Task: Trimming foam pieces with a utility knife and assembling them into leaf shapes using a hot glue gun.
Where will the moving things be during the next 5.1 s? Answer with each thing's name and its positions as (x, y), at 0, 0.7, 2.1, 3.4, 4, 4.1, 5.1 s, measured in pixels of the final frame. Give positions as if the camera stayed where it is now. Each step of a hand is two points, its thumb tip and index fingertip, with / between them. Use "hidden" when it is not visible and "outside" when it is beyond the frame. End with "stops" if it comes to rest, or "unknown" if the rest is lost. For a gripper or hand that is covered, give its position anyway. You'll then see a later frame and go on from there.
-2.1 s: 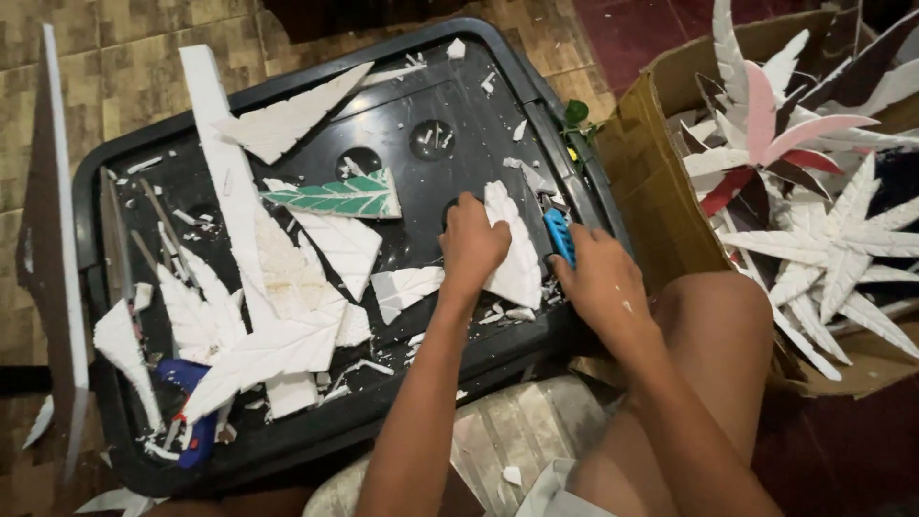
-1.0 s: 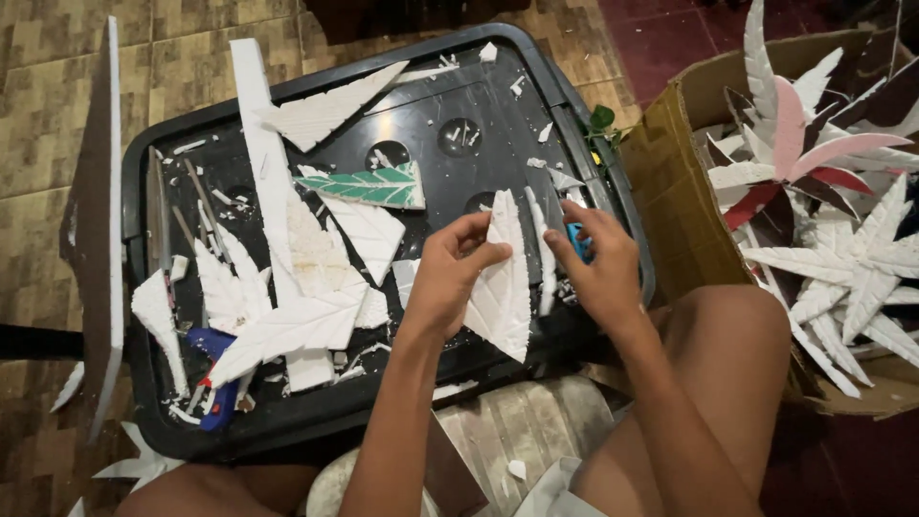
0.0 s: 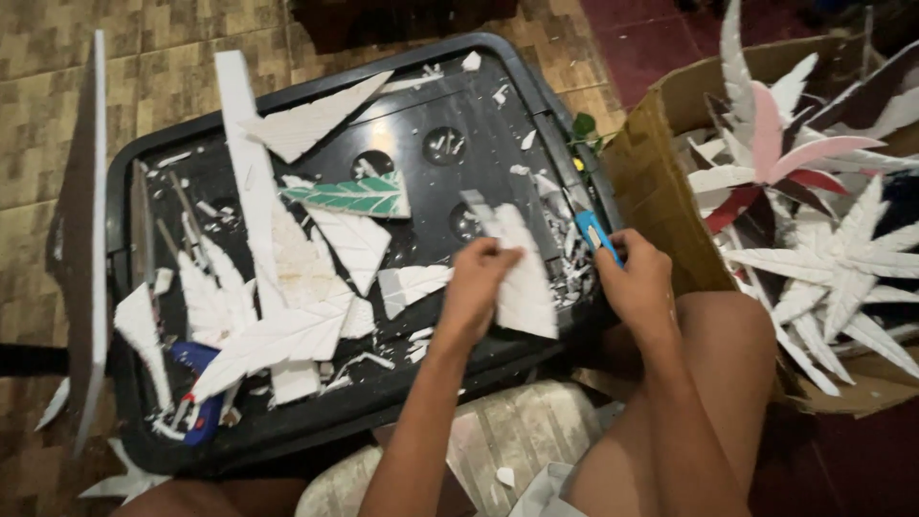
blue utility knife: (595, 236) (583, 231) (551, 237) (529, 218) stops
single white foam leaf piece: (523, 276) (528, 241) (505, 233) (506, 226) stops
left hand: (525, 251)/(517, 247) (506, 237)/(460, 219) (503, 226)/(490, 202) (508, 218)/(496, 197) (509, 219)/(496, 197) (510, 218)/(497, 196) (500, 224)/(498, 197)
right hand: (601, 254)/(606, 246) (583, 254)/(584, 240) (560, 261)/(549, 223) (540, 241)/(534, 201) stops

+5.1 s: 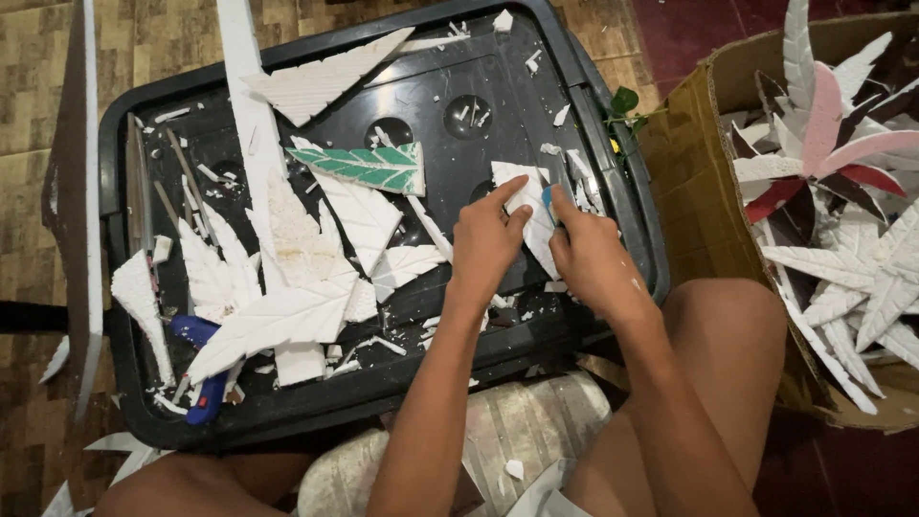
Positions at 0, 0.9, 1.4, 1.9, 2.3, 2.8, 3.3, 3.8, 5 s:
blue utility knife: (550, 203) (544, 198) (543, 204) (543, 212) (544, 221) (545, 234) (547, 248) (548, 256) (557, 270)
right hand: (562, 235)/(558, 188) (551, 220)/(548, 178) (556, 231)/(550, 190) (557, 243)/(553, 200) (559, 255)/(553, 210) (558, 268)/(556, 223) (560, 283)/(557, 235) (566, 297)/(557, 247) (582, 316)/(563, 262)

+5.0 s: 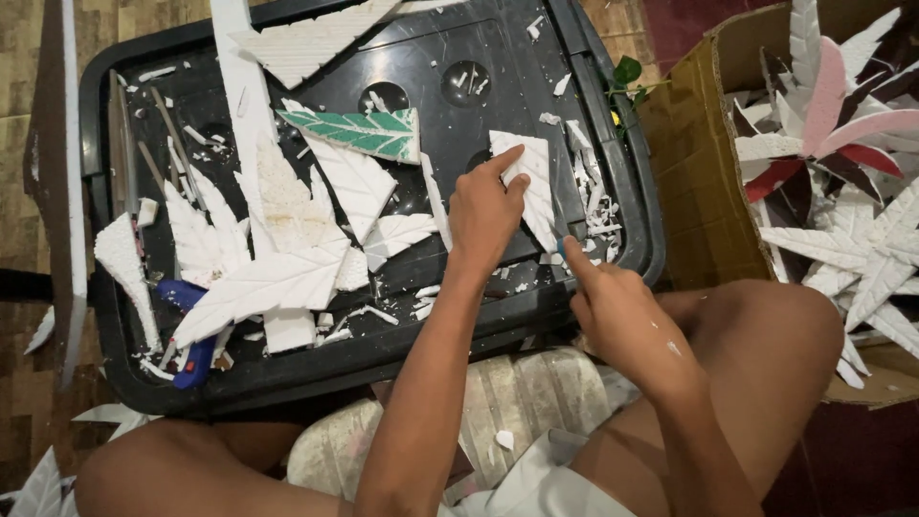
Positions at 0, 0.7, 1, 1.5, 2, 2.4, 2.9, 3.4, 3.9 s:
blue utility knife: (563, 247) (565, 258) (569, 267) (574, 276) (593, 291) (586, 247) (561, 249) stops
single white foam leaf piece: (530, 181) (530, 182) (529, 180) (530, 183) (529, 184) (513, 204) (534, 273) (528, 283) (528, 292)
left hand: (518, 180)/(515, 150) (519, 179)/(515, 149) (518, 178)/(515, 148) (519, 179)/(515, 148) (517, 186)/(515, 151) (510, 201)/(493, 195) (521, 269)/(519, 267) (516, 277)/(517, 279) (512, 277)/(517, 283)
right hand: (585, 296)/(567, 241) (587, 310)/(570, 254) (587, 318)/(574, 260) (588, 324)/(577, 268) (599, 349)/(591, 282) (579, 248)/(576, 219) (570, 245)/(553, 249) (570, 255)/(554, 262) (569, 249)/(545, 246)

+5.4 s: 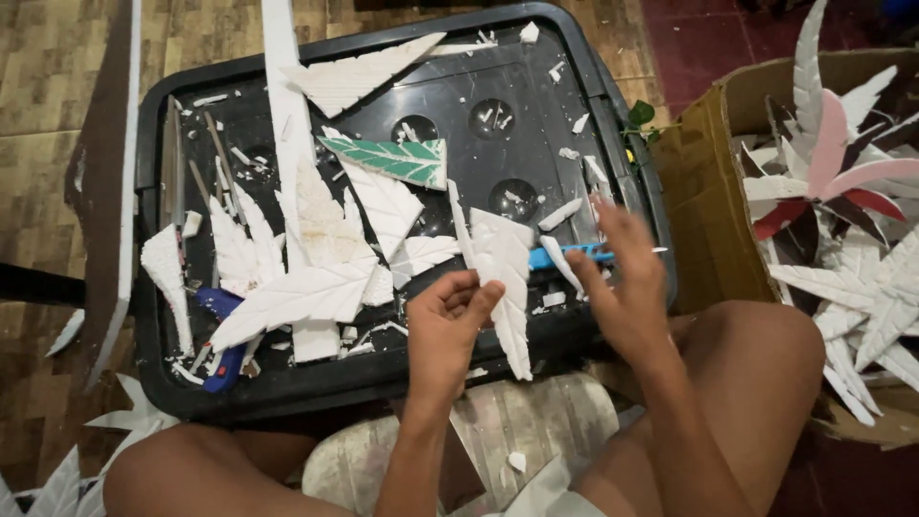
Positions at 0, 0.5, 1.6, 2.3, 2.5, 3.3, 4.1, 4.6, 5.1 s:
single white foam leaf piece: (503, 284) (521, 297) (569, 340) (591, 222) (590, 238) (558, 282) (556, 278) stops
multi-pointed foam leaf assembly: (319, 277) (319, 277) (319, 277) (342, 293) (379, 307) (430, 318) (435, 312) stops
left hand: (502, 282)/(491, 281) (517, 294)/(505, 293) (403, 227)/(403, 211) (392, 269)/(319, 235) (437, 297)/(359, 249) (486, 303)/(417, 248) (492, 298)/(425, 247) stops
right hand: (570, 256)/(585, 205) (583, 241)/(574, 276) (561, 303)/(535, 296) (596, 245)/(579, 236) (595, 250)/(569, 241) (567, 306)/(559, 258) (555, 300)/(566, 247) (552, 298)/(569, 242) (544, 301)/(561, 244)

